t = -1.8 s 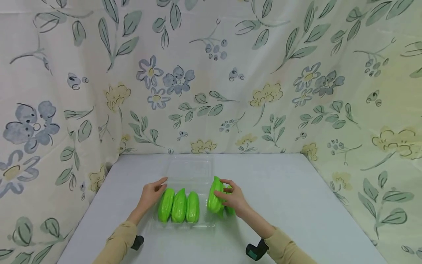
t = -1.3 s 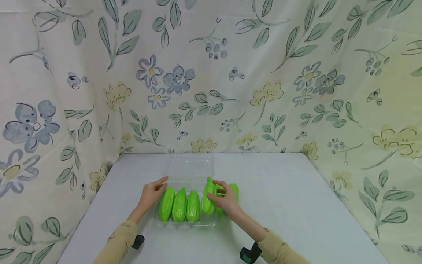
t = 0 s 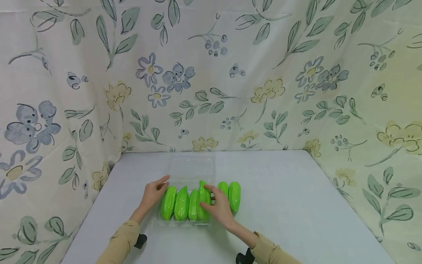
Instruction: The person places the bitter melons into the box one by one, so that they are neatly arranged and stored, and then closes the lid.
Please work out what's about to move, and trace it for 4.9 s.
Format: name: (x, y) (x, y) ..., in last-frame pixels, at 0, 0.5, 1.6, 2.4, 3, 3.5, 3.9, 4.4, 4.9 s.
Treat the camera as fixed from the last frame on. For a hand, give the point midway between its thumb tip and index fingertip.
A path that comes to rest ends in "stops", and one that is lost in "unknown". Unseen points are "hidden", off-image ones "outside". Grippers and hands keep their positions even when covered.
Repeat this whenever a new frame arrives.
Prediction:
right hand: (202, 196) (203, 196) (204, 196) (211, 195) (226, 190) (238, 186) (240, 186) (238, 188) (235, 191)

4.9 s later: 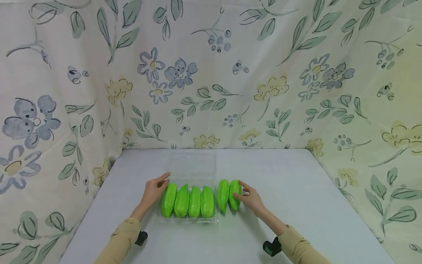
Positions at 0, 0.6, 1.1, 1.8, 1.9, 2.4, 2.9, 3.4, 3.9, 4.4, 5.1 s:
green bitter melon: (235, 195) (234, 195) (235, 195) (234, 195) (234, 195) (234, 195) (235, 194) (235, 195) (239, 189) (241, 183) (239, 183)
right hand: (237, 189) (235, 191) (235, 192) (235, 192) (235, 192) (235, 191) (235, 192) (235, 191) (240, 185) (241, 179) (239, 178)

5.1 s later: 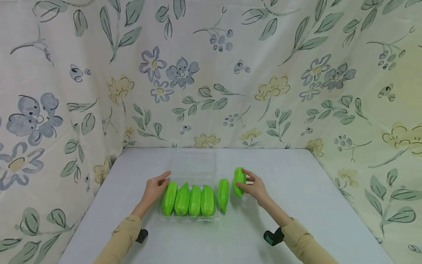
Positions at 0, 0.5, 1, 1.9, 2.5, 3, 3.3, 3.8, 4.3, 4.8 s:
green bitter melon: (239, 182) (234, 184) (227, 187) (216, 190) (210, 191) (204, 191) (201, 191) (197, 190) (192, 191) (184, 193)
right hand: (240, 178) (235, 179) (227, 181) (215, 185) (209, 185) (204, 185) (201, 185) (197, 185) (190, 185) (182, 187)

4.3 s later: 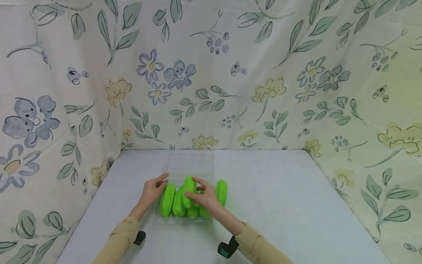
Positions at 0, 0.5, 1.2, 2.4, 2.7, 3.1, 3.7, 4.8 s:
green bitter melon: (189, 192) (182, 194) (175, 196) stops
right hand: (188, 186) (180, 188) (172, 190) (168, 192) (169, 191) (170, 190) (177, 189) (201, 180)

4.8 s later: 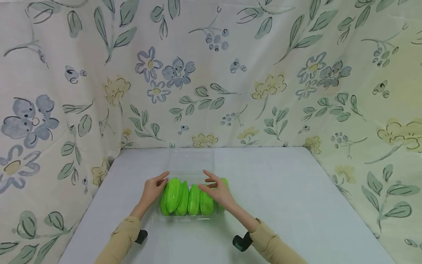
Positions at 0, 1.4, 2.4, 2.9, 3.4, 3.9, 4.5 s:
right hand: (201, 179) (228, 176) (219, 189) (219, 190) (220, 191) (220, 191) (222, 188)

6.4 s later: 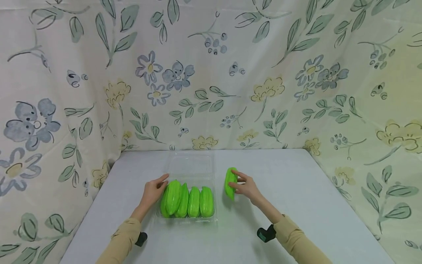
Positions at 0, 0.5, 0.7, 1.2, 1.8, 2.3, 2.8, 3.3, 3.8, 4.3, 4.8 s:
green bitter melon: (231, 183) (223, 183) (221, 184) (218, 182) (209, 187) (206, 187) (204, 189) (200, 194) stops
right hand: (230, 178) (222, 178) (220, 178) (217, 177) (208, 182) (205, 182) (202, 183) (199, 188) (196, 191) stops

